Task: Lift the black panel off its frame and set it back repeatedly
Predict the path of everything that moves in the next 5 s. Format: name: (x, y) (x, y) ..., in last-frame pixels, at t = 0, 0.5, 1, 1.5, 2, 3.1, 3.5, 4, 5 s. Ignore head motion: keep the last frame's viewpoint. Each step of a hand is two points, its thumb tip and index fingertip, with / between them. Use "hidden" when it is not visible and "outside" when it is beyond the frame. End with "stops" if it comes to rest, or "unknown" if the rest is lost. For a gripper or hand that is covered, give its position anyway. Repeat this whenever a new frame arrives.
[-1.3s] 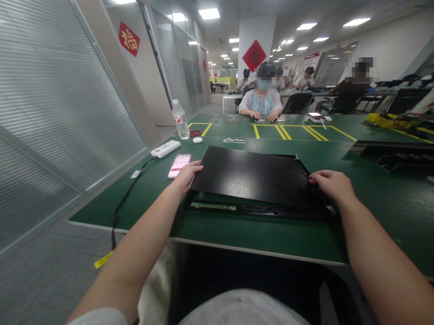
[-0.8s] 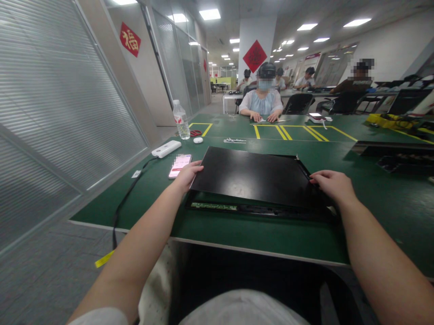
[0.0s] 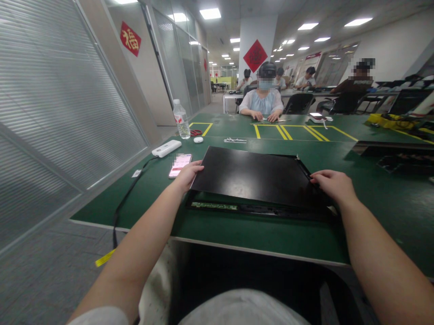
left hand: (205, 170)/(208, 160) (208, 170)/(208, 163) (207, 171)/(205, 164) (207, 171)/(206, 164) (208, 171)/(206, 164) (209, 169)/(205, 163) (210, 171)/(205, 167) (211, 177)/(206, 175) (209, 177)/(206, 174)

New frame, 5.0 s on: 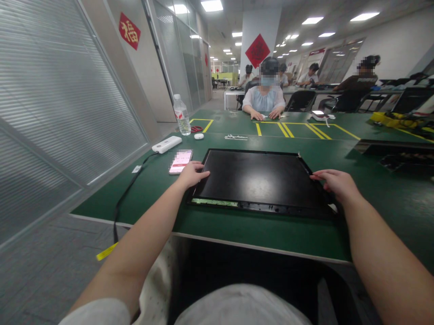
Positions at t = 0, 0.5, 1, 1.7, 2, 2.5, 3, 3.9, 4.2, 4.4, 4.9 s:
left hand: (209, 173)/(207, 170) (209, 173)/(206, 170) (209, 174)/(209, 169) (204, 172)/(204, 173) (203, 173)/(204, 175) (203, 161)/(202, 156) (204, 160)/(204, 155) (211, 159)/(207, 157) (212, 160)/(209, 157) (210, 160)/(209, 156) (212, 166)/(210, 159)

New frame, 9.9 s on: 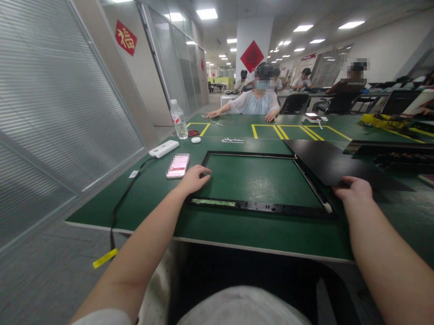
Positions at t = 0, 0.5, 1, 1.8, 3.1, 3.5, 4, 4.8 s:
black flat panel: hidden (341, 159) (329, 154) (268, 164) (248, 169) (250, 170) (255, 172) (258, 173)
left hand: (209, 176)/(211, 174) (208, 176)/(211, 175) (207, 174)/(209, 172) (204, 166)/(208, 160) (198, 162)/(200, 157) (201, 163)/(201, 158) (206, 166)/(205, 161) (209, 169)/(209, 163)

